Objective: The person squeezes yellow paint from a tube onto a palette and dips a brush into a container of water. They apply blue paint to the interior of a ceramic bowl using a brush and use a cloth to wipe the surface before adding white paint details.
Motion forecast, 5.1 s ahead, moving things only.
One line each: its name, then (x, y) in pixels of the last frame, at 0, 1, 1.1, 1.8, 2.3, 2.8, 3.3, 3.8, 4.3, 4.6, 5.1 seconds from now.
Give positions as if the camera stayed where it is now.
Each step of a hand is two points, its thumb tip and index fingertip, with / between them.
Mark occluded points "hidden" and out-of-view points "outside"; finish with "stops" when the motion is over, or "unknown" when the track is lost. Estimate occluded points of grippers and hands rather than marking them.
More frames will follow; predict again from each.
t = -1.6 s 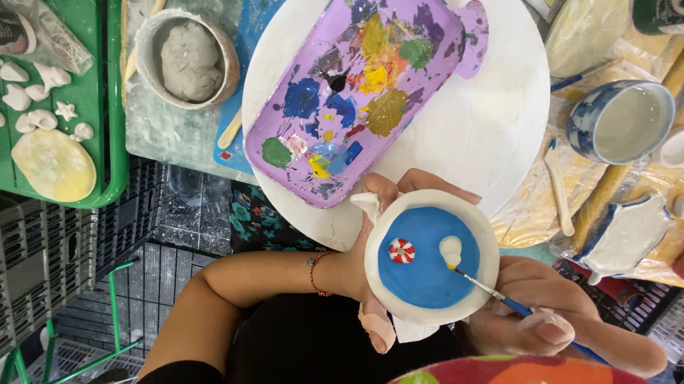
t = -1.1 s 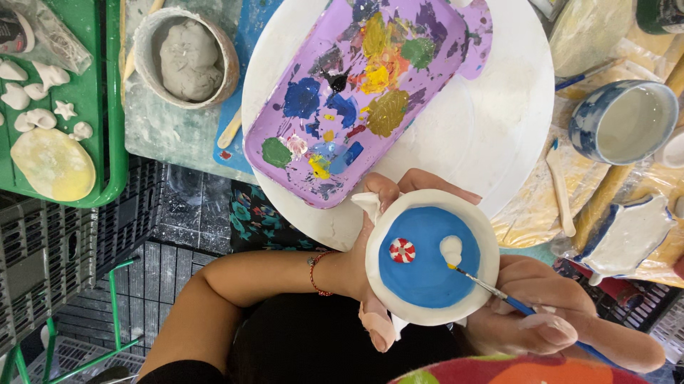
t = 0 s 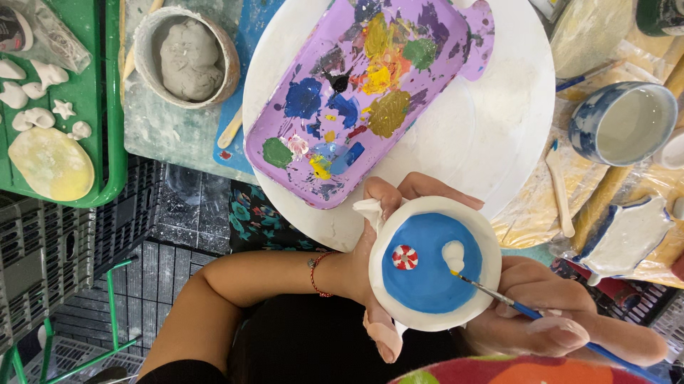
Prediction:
white clay bowl with blue interior: (435, 263) (435, 260) (436, 260) (436, 261) (438, 264) (448, 237) (454, 244) (440, 207) (425, 209) stops
thin blue paintbrush: (526, 310) (524, 308) (527, 310) (526, 310) (545, 309) (574, 303) (534, 296) (488, 256) (625, 268) (598, 296) outside
white wiping tissue: (370, 213) (371, 210) (371, 210) (372, 211) (369, 216) (373, 226) (401, 317) (298, 304) (219, 268) (113, 255) outside
left hand: (433, 349)/(434, 207) (433, 352)/(431, 214) (433, 352)/(429, 214) (434, 354)/(428, 213) (434, 356)/(420, 217) (447, 306)/(404, 227) (432, 286)/(405, 235) (341, 312)/(316, 271) (239, 226)/(230, 191) (182, 193)/(110, 169) (108, 186)/(124, 141)
right hand: (586, 339)/(578, 285) (585, 334)/(577, 283) (590, 340)/(583, 289) (579, 337)/(538, 291) (587, 353)/(572, 299) (547, 320)/(579, 271) (421, 272)/(536, 255) (409, 239)/(500, 226) outside/(606, 252) (591, 336)/(566, 252) unknown

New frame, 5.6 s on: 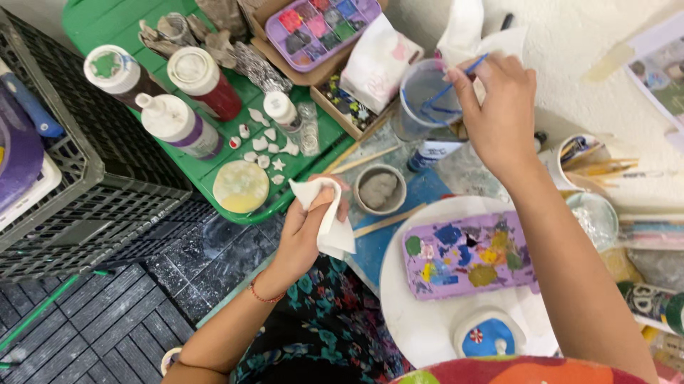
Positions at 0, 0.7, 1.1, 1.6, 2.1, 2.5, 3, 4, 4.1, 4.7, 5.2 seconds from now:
white clay bowl with blue interior: (488, 336) (488, 336) (488, 336) (488, 336) (488, 336) (488, 336) (488, 336) (488, 336) (488, 336) (488, 348) (484, 350)
thin blue paintbrush: (454, 83) (428, 104) (413, 92) (413, 92) (413, 92) (413, 92) (413, 92) hidden hidden hidden hidden
white wiping tissue: (329, 217) (338, 179) (373, 138) (394, 149) (484, 183) (514, 194) (505, 185) stops
left hand: (331, 195)/(345, 189) (350, 189)/(351, 162) (342, 146)/(371, 136) (393, 162)/(412, 143) (473, 189)/(493, 171) (516, 216)/(524, 154) (507, 218)/(518, 172) (482, 308)/(457, 285) (503, 349)/(501, 320) (509, 371)/(517, 315) (480, 345)/(496, 329)
right hand: (451, 75)/(457, 79) (440, 85)/(440, 89) (423, 123)/(424, 99) (405, 180)/(402, 167) (517, 190)/(516, 158) (549, 193)/(564, 194) (563, 195)/(572, 190) (563, 321)/(624, 262) (533, 381)/(606, 316) (475, 371)/(554, 340) (563, 365)/(542, 363)

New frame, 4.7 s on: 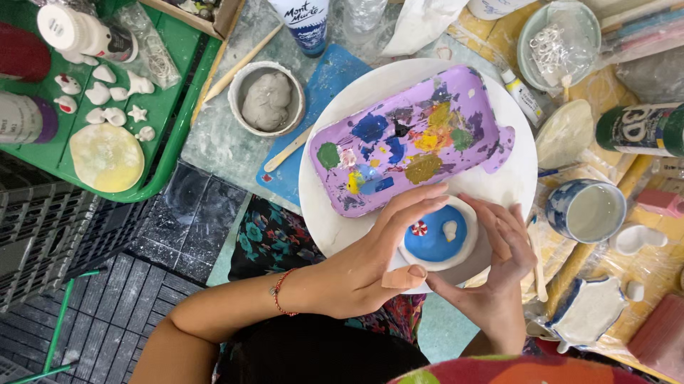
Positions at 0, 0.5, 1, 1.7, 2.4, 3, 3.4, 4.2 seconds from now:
left hand: (426, 275)/(435, 201) (395, 251)/(410, 228) (377, 210)/(344, 208) (406, 232)/(397, 149) (381, 200)/(393, 150) (293, 158)/(322, 148) (221, 182)/(237, 167) outside
right hand: (421, 264)/(490, 211) (500, 240)/(480, 241) (503, 213)/(502, 215) (549, 212)/(523, 217) (540, 208)/(535, 214) (501, 200)/(530, 177) (398, 183)/(404, 174) outside

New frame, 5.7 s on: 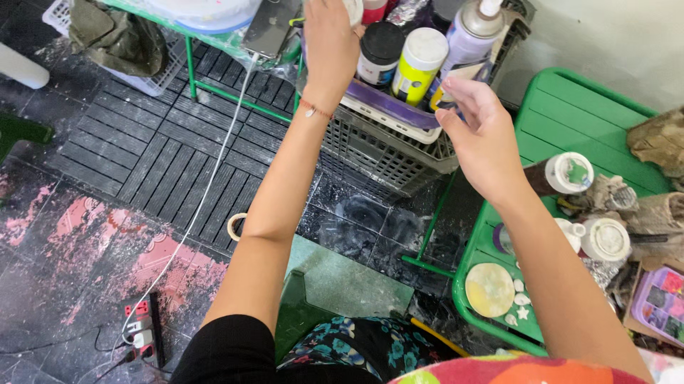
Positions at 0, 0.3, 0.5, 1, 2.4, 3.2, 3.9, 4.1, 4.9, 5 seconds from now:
red paint bottle with white cap: (351, 11) (477, 43) (636, 202) outside outside outside (570, 373) stops
left hand: (362, 25)/outside (497, 97)/(490, 42) (631, 251)/outside outside outside outside outside outside outside outside
right hand: (437, 114)/(446, 82) (460, 159)/(511, 101) (521, 228)/(612, 173) outside outside outside outside outside outside outside

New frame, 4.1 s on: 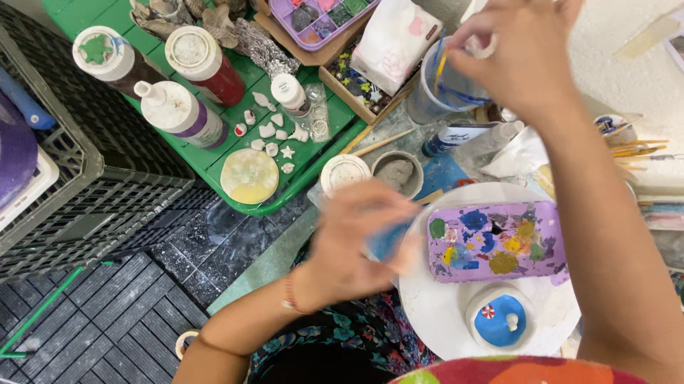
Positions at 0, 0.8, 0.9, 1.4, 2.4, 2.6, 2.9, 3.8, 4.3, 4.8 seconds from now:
white wiping tissue: (518, 155) (515, 147) (515, 147) (602, 147) (570, 177) (569, 195) (542, 197) (519, 215) (549, 228) (552, 239)
yellow-handled paintbrush: (440, 68) (537, 51) (541, 53) (552, 45) (540, 180) (532, 199) (523, 176) (509, 201) (525, 219) (529, 229)
left hand: (417, 232)/(409, 197) (546, 144)/(558, 116) (546, 144)/(556, 122) (571, 146)/(582, 131) (568, 220)/(576, 194) (568, 224)/(570, 207) (550, 214)/(550, 199) (528, 234)/(531, 212) (543, 249)/(541, 225) (545, 264)/(550, 245)
right hand: (456, 58)/(461, 53) (607, 48)/(615, 41) (611, 49)/(614, 40) (637, 50)/(650, 50) (603, 199)/(603, 194) (593, 212)/(619, 196) (576, 222)/(591, 220) (573, 221)/(563, 211) (587, 243)/(641, 248) (560, 270)/(589, 267)

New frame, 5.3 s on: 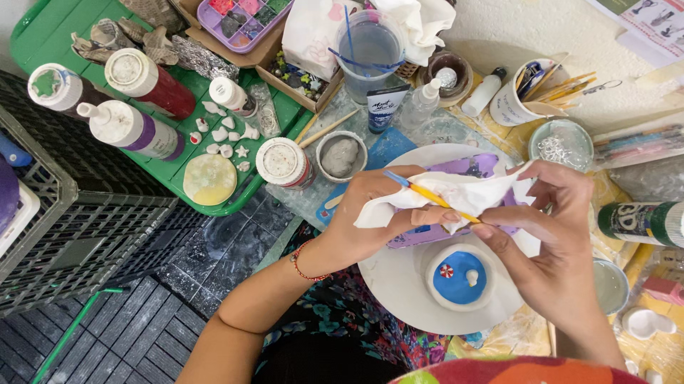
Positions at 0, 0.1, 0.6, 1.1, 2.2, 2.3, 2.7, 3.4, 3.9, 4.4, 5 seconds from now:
white wiping tissue: (449, 195) (451, 199) (445, 203) (449, 212) (448, 195) (447, 196) (395, 171) (435, 207) (427, 220) (419, 222) (417, 220)
yellow-handled paintbrush: (432, 197) (436, 202) (471, 218) (495, 238) (482, 214) (483, 214) (505, 210) (494, 225) (489, 234) (525, 238) (478, 233)
left hand: (442, 221)/(444, 203) (440, 228)/(444, 210) (437, 217)/(451, 202) (429, 222)/(451, 208) (446, 215)/(444, 189) (443, 216)/(441, 192) (395, 191)/(390, 174) (431, 236)/(433, 217) (422, 229)/(429, 227) (414, 224)/(417, 221) (413, 228)/(419, 228)
right hand: (475, 232)/(484, 219) (481, 235)/(488, 224) (498, 239)/(505, 231) (506, 254)/(517, 248) (508, 222)/(517, 217) (510, 221)/(518, 217) (550, 225)/(551, 223) (525, 230)/(525, 224) (521, 235)/(529, 232) (556, 247)/(560, 241) (513, 234)/(523, 232)

